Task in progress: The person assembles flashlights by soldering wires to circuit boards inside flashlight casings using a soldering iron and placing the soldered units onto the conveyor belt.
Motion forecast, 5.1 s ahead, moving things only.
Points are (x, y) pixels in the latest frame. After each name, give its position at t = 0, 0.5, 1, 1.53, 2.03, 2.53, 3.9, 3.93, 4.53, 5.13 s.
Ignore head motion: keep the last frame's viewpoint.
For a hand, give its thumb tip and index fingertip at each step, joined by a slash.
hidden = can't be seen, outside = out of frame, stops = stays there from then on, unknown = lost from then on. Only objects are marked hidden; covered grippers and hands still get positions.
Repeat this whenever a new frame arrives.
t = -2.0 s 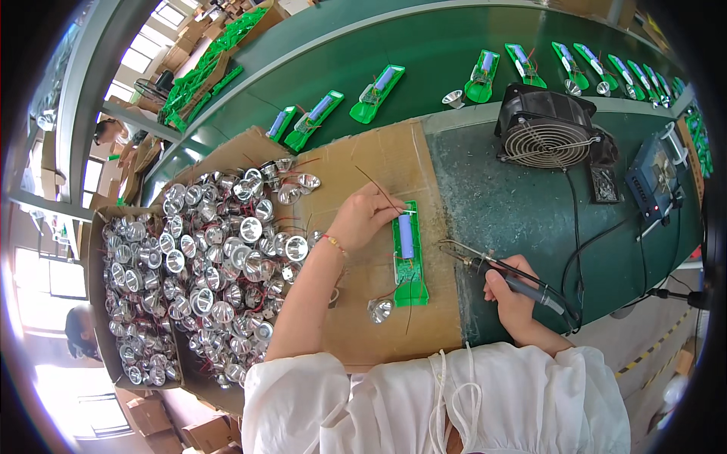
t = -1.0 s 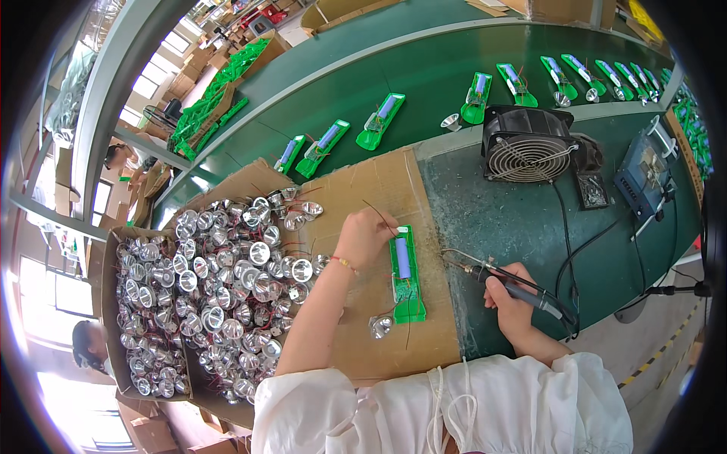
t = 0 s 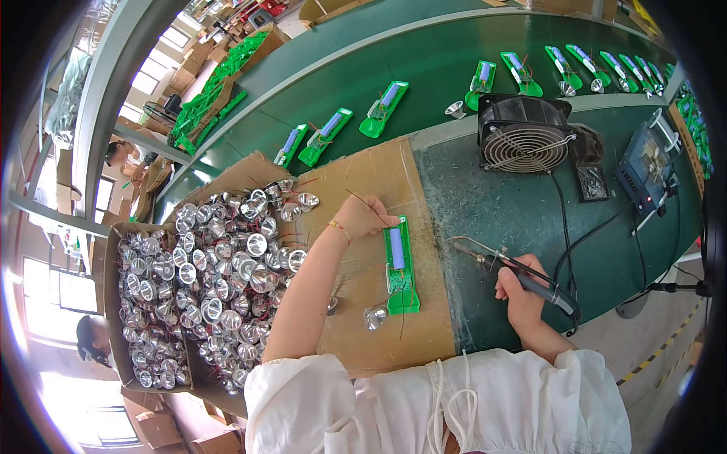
grey soldering iron: (527, 281) (537, 277) (529, 278) (526, 276) (522, 287) (487, 325) (482, 319) (483, 319) stops
green flashlight casing: (400, 267) (417, 237) (443, 100) stops
green flashlight casing: (384, 109) (384, 109) (399, 95) (382, 222) (388, 287) stops
silver reflector cup with wires: (375, 318) (403, 305) (424, 127) stops
left hand: (397, 218)/(382, 223) (412, 271)/(398, 272) (404, 102)/(393, 91) (398, 259)/(371, 226) (345, 290)/(333, 289) (385, 319)/(382, 320) (393, 316)/(385, 317) (394, 316)/(386, 317) (396, 314)/(393, 316) (400, 315)/(395, 319)
right hand: (503, 267)/(507, 266) (515, 263)/(520, 263) (504, 266)/(511, 265) (503, 265)/(509, 263) (500, 275)/(506, 273) (459, 323)/(466, 316) (460, 315)/(465, 309) (460, 315)/(466, 309) (458, 321)/(465, 315) (467, 317)/(472, 310)

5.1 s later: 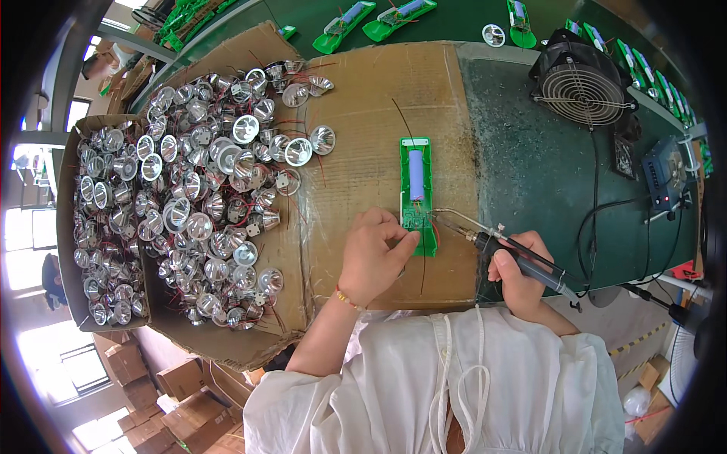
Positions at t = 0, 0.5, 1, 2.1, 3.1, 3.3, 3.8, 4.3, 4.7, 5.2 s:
grey soldering iron: (519, 260) (541, 244) (537, 239) (531, 235) (517, 228) (516, 230) (506, 225) (510, 223) (513, 226) (538, 221)
green flashlight casing: (417, 197) (421, 192) (487, 16) stops
green flashlight casing: (399, 19) (399, 19) (422, 9) (415, 156) (415, 156) (415, 156) (415, 156) (415, 156) (415, 154) (439, 24)
silver reflector cup with wires: hidden (406, 266) (466, 32) stops
silver reflector cup with wires: hidden hidden hidden (383, 189) hidden hidden hidden hidden hidden (426, 54)
left hand: (413, 236)/(405, 241) (402, 229)/(394, 234) (408, 29)/(400, 6) (377, 168)/(373, 166) (408, 190)/(400, 192) (407, 192)/(400, 193) (404, 187)/(397, 191) (403, 183)/(397, 191) (401, 183)/(395, 190) (403, 39)/(396, 41)
right hand: (497, 251)/(502, 245) (519, 228)/(525, 225) (508, 221)/(515, 219) (502, 220)/(509, 216) (494, 213)/(500, 211) (490, 216)/(497, 213) (475, 210)/(485, 207) (480, 207)/(486, 207) (487, 211)/(493, 209) (513, 201)/(518, 202)

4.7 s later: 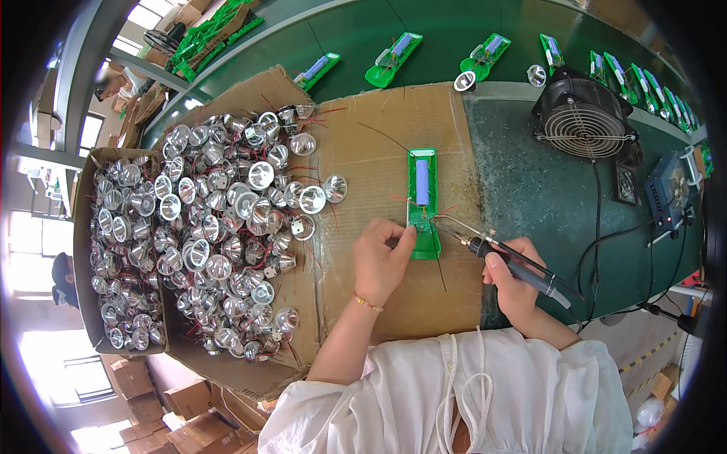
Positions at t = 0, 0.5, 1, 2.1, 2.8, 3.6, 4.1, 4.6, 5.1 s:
grey soldering iron: (515, 267) (540, 258) (535, 255) (543, 265) (536, 269) (504, 264) (503, 265) (517, 261) (521, 255)
green flashlight casing: (423, 203) (448, 65) (474, 38) stops
green flashlight casing: (393, 59) (393, 59) (408, 93) (411, 201) stops
silver reflector cup with wires: hidden (441, 96) (463, 63) stops
silver reflector cup with wires: hidden hidden hidden (349, 219) (384, 260) hidden hidden hidden (382, 259)
silver reflector cup with wires: (334, 188) hidden hidden (376, 195) (358, 206) (341, 217) stops
left hand: (410, 228)/(404, 234) (410, 83)/(403, 85) (378, 124)/(370, 128) (351, 236)/(338, 219) (385, 237)/(383, 230) (408, 232)/(401, 237) (410, 232)/(403, 237) (409, 231)/(402, 237) (393, 245)/(382, 231)
right hand: (489, 254)/(496, 251) (516, 241)/(521, 240) (510, 237)/(516, 238) (519, 244)/(522, 243) (510, 252)/(514, 247) (474, 255)/(482, 250) (473, 254)/(481, 250) (490, 249)/(497, 244) (494, 243)/(500, 239)

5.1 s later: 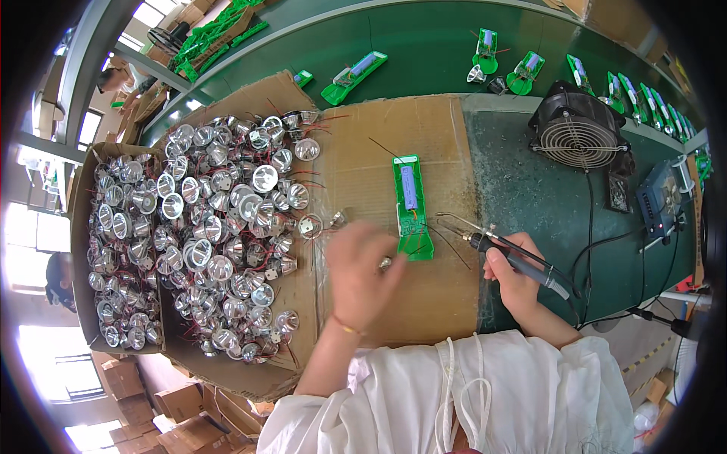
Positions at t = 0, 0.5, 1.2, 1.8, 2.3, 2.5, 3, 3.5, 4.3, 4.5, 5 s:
grey soldering iron: (517, 261) (502, 265) (504, 261) (539, 255) (537, 257) (535, 251) (541, 250) (538, 271) (506, 276) (502, 274) (498, 269)
green flashlight casing: (411, 208) (411, 208) (411, 208) (414, 200) (464, 49) stops
green flashlight casing: (353, 78) (353, 78) (353, 78) (353, 78) (353, 78) (370, 84) (412, 217) stops
silver reflector cup with wires: (385, 263) hidden hidden hidden (447, 74) stops
silver reflector cup with wires: (338, 219) (338, 219) (338, 219) (338, 219) (338, 219) (338, 219) (338, 219) (391, 259) hidden hidden hidden
left hand: (393, 250)/(383, 237) (407, 246)/(398, 252) (407, 244)/(399, 252) (412, 235)/(405, 242) (373, 83)/(355, 62) (371, 110)/(354, 92) (364, 221)/(324, 209) (387, 244)/(380, 237) (399, 246)/(397, 249) (405, 246)/(404, 250) (404, 243)/(401, 257)
right hand: (491, 250)/(497, 245) (471, 255)/(480, 250) (474, 250)/(481, 247) (514, 239)/(519, 237) (508, 238)/(513, 236) (507, 234)/(513, 233) (511, 231)/(515, 232) (509, 252)/(513, 253) (477, 266)/(486, 261) (473, 264)/(481, 258) (467, 259)/(475, 256)

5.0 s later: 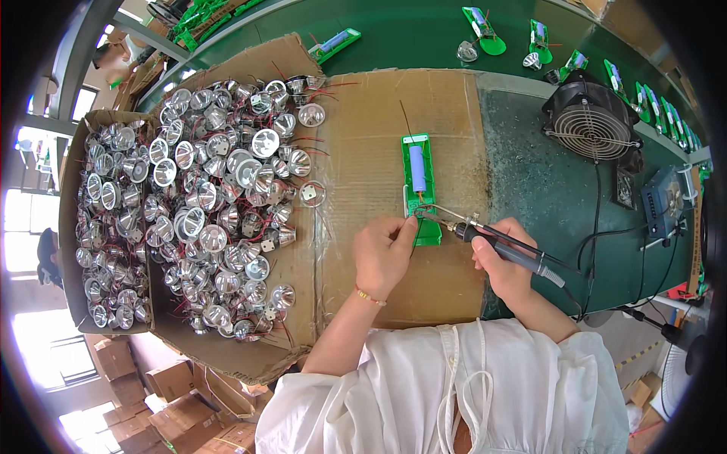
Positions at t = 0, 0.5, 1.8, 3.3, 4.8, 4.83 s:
grey soldering iron: (508, 251) (523, 258) (531, 259) (528, 259) (533, 249) (534, 250)
left hand: (411, 217)/(406, 231) (411, 217)/(406, 233) (418, 222)/(412, 228) (411, 39)/(380, 28) (339, 81)/(336, 81) (338, 82)/(335, 82)
right hand: (476, 238)/(484, 236) (493, 243)/(500, 240) (507, 243)/(513, 240) (501, 241)/(507, 240) (509, 232)/(513, 229) (509, 232)/(513, 230)

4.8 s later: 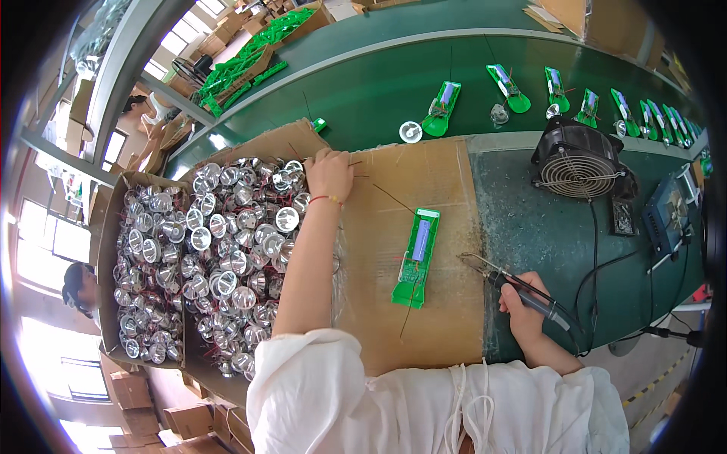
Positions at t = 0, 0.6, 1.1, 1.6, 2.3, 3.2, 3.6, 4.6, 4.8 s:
grey soldering iron: (529, 299) (526, 298) (527, 297) (530, 296) (534, 298) (490, 320) stops
silver reflector cup with wires: hidden hidden hidden hidden (358, 290) hidden hidden hidden (399, 323)
left hand: (345, 161)/(342, 161) (343, 165)/(341, 165) (341, 222)/(342, 221) (352, 271)/(352, 264) (362, 295)/(359, 278) (397, 284)/(392, 285) (398, 281)/(393, 285) (402, 287)/(398, 287) (402, 285)/(398, 286)
right hand: (503, 285)/(508, 282) (499, 283)/(505, 283) (501, 283)/(507, 282) (506, 282)/(510, 281) (507, 282)/(512, 280) (461, 309)/(473, 302) (455, 300)/(467, 299) (465, 304)/(475, 303) (463, 305)/(474, 304)

